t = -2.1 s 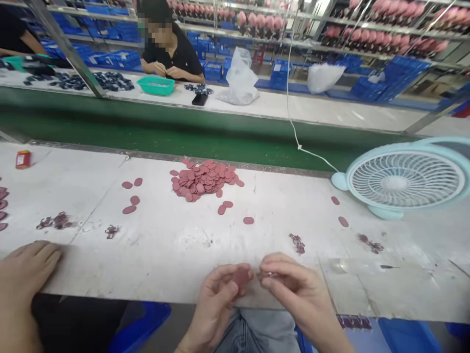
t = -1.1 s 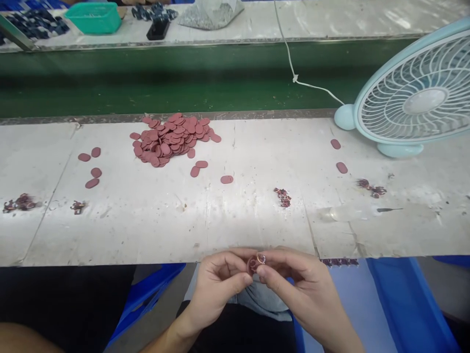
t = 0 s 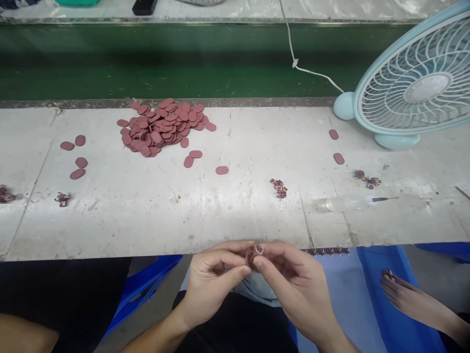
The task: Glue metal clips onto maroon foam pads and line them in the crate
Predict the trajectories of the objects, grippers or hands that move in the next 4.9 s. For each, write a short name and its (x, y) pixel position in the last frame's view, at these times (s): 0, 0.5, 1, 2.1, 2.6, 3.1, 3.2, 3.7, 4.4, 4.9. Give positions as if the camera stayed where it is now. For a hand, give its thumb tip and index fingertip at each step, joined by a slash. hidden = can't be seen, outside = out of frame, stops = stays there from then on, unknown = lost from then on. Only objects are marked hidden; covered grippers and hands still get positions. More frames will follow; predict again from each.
maroon oval foam pad: (250, 257) (251, 261) (304, 268) (291, 277) (288, 275) (302, 276) (302, 276) hidden hidden hidden
small metal clip: (258, 252) (259, 254) (313, 266) hidden hidden hidden hidden hidden hidden hidden
maroon oval foam pad: (222, 170) (222, 170) (222, 170) hidden hidden (187, 219) (203, 233) (244, 259) stops
clear plastic glue bottle: (341, 203) (341, 203) (341, 203) (341, 203) (341, 203) (341, 203) (341, 203) (348, 224) (311, 283) (308, 283)
left hand: (249, 267)/(250, 268) (250, 270)/(251, 271) (213, 190)/(219, 184) unknown
right hand: (256, 260)/(253, 255) (256, 260)/(253, 251) (314, 273)/(313, 260) (292, 279)/(288, 274) (286, 275)/(284, 274) (351, 280)/(337, 277) (371, 263)/(339, 257) (367, 221)/(331, 213) (282, 271)/(281, 249) (281, 273)/(277, 250)

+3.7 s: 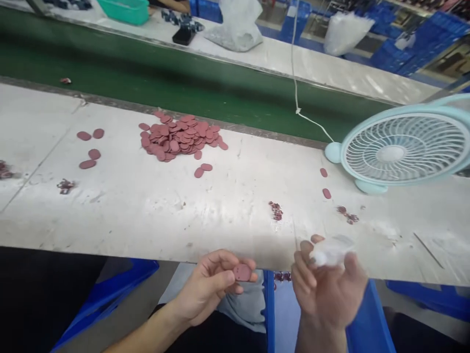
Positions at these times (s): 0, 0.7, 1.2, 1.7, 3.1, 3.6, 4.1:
maroon oval foam pad: (242, 273) (242, 270) (240, 269) (239, 270) (230, 262) (224, 262) (216, 246)
small metal clip: hidden hidden hidden hidden (276, 214) (284, 221) (287, 224)
clear plastic glue bottle: (332, 251) (303, 298) (301, 297) (307, 299) (320, 232) stops
left hand: (237, 274)/(238, 266) (241, 278)/(247, 261) (240, 276)/(244, 260) (239, 279)/(244, 261) (226, 264)/(231, 251) (222, 264)/(226, 252) (214, 249)/(216, 238)
right hand: (347, 250)/(321, 239) (282, 283)/(281, 263) (280, 284)/(277, 264) (245, 296)/(252, 259) (338, 241)/(327, 231) (278, 222)/(284, 219) (286, 222)/(291, 216)

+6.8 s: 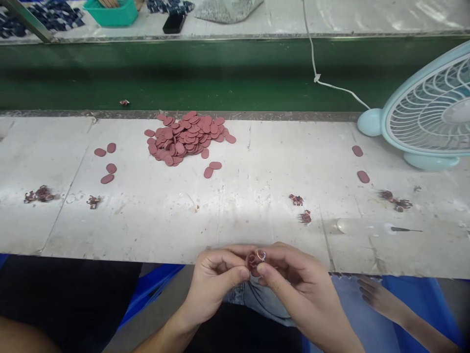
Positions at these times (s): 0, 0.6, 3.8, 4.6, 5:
maroon oval foam pad: (252, 263) (255, 265) (307, 299) (303, 291) hidden
small metal clip: (259, 257) (263, 262) (311, 301) (308, 292) hidden
left hand: (249, 270)/(248, 271) (252, 276)/(252, 276) (257, 219)/(249, 209) unknown
right hand: (261, 270)/(251, 251) (263, 276)/(255, 260) (308, 299)/(308, 295) (310, 299)/(309, 295) (340, 317)/(330, 311)

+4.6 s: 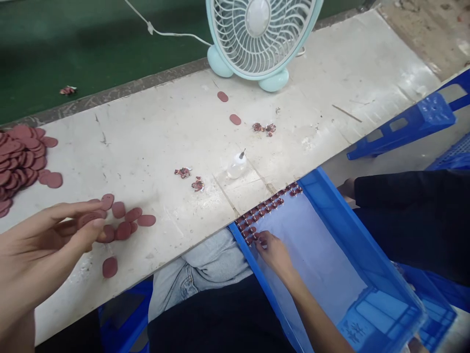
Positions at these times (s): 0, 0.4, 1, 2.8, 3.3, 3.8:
maroon oval foam pad: hidden (94, 262) (61, 278) hidden hidden (80, 264)
small metal clip: (68, 90) (68, 90) (62, 69) (181, 190) stops
right hand: (257, 241)/(257, 238) (223, 258)/(221, 256) (22, 71)/(31, 59) (255, 237)/(257, 241) (254, 240)/(256, 241) (273, 224)/(270, 227)

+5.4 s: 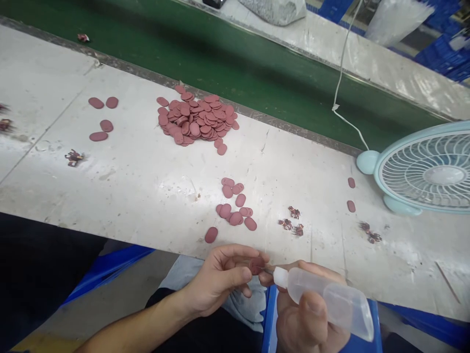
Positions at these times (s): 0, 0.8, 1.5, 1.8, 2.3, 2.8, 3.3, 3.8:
clear plastic glue bottle: hidden (334, 306) (341, 256) (342, 243) stops
maroon oval foam pad: (256, 266) (256, 269) (245, 261) (237, 258) (244, 261) (253, 271) (258, 272) (261, 276)
small metal clip: (298, 230) (298, 230) (298, 230) (298, 230) (304, 235) (267, 272) stops
left hand: (255, 272)/(260, 255) (254, 275)/(261, 257) (243, 265)/(248, 249) (234, 261)/(238, 247) (239, 268)/(243, 253) (250, 281)/(256, 263) (254, 283)/(252, 281) (258, 285)/(256, 293)

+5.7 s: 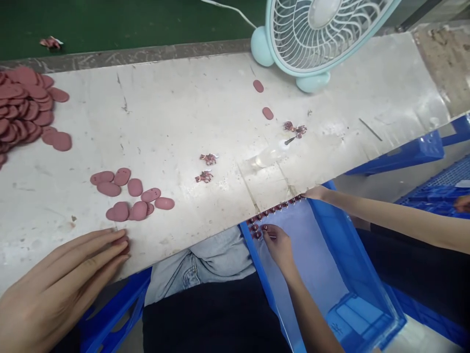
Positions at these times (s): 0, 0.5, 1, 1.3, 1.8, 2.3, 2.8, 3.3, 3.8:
clear plastic glue bottle: (266, 157) (266, 157) (266, 157) (266, 157) (266, 157) (266, 157) (267, 156) (220, 242) (225, 249)
small metal clip: (51, 43) (51, 43) (51, 43) (51, 43) (105, 7) (185, 159) stops
maroon oval foam pad: hidden hidden (96, 264) (99, 253) (92, 249) (61, 256) (84, 265) (132, 270) (130, 273)

